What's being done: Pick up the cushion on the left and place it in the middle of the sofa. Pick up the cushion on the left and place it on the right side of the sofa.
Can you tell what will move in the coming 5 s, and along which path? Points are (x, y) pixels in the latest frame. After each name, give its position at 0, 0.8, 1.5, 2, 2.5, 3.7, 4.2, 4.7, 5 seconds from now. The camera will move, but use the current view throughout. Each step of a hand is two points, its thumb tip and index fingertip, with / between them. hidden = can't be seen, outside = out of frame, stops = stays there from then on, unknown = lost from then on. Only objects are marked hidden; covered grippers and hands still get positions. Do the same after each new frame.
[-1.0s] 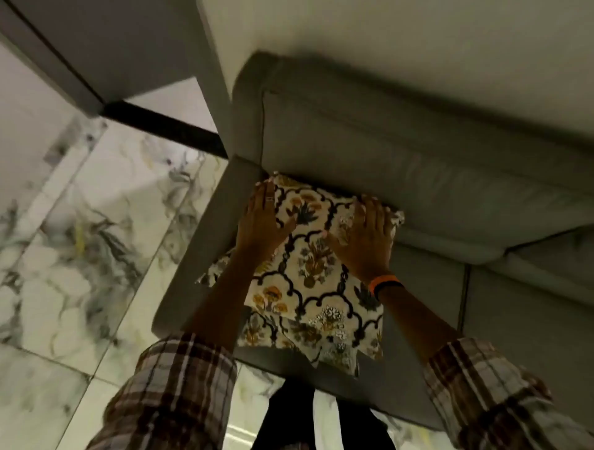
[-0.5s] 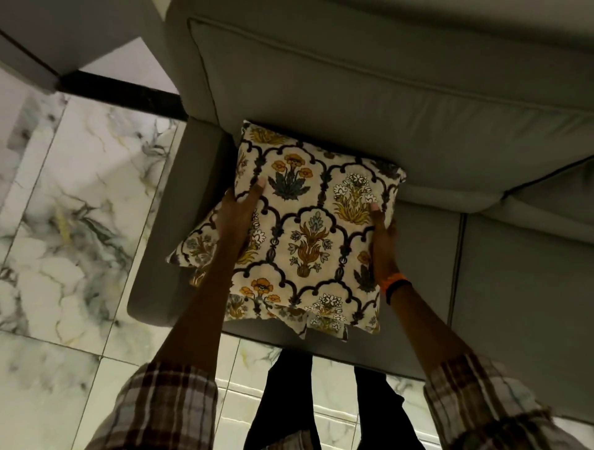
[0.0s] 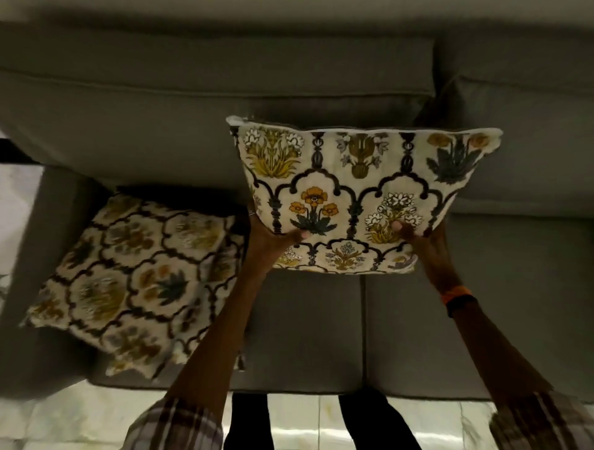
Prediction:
floral patterned cushion: (351, 199) (389, 214) (372, 218) stops
floral patterned cushion: (135, 278) (135, 278) (187, 279) (199, 262) (344, 222) (539, 231) (568, 244) stops
floral patterned cushion: (221, 288) (221, 288) (221, 288) (221, 288) (221, 288) (221, 288) (221, 288) (221, 288) (177, 295)
left hand: (318, 232)/(264, 196) (358, 240)/(326, 217) (98, 245)/(81, 242) (64, 230)/(87, 237) (304, 238)/(279, 220) outside/(586, 224) (504, 297)/(478, 266) (252, 287)/(230, 265) (149, 268)/(117, 274)
right hand: (383, 224)/(416, 192) (404, 240)/(434, 224) (159, 268)/(208, 248) (184, 234)/(213, 216) (471, 234)/(450, 209) outside (539, 289)/(551, 282) (297, 295)/(312, 278) (214, 266)/(220, 274)

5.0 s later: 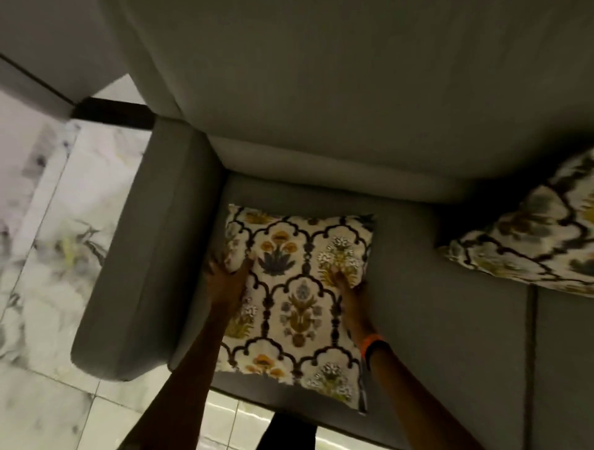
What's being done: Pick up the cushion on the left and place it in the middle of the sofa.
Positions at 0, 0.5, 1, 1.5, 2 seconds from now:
floral patterned cushion: (548, 234) (548, 234) (548, 234) (548, 234) outside
floral patterned cushion: (292, 297) (269, 179) (247, 178) (282, 192) (282, 192)
left hand: (255, 254)/(214, 254) (204, 178)/(177, 163) (261, 225)/(216, 206) (537, 281)/(496, 218) (569, 274)/(558, 223)
right hand: (337, 267)/(336, 277) (286, 227)/(315, 196) (315, 250)/(356, 212) outside outside

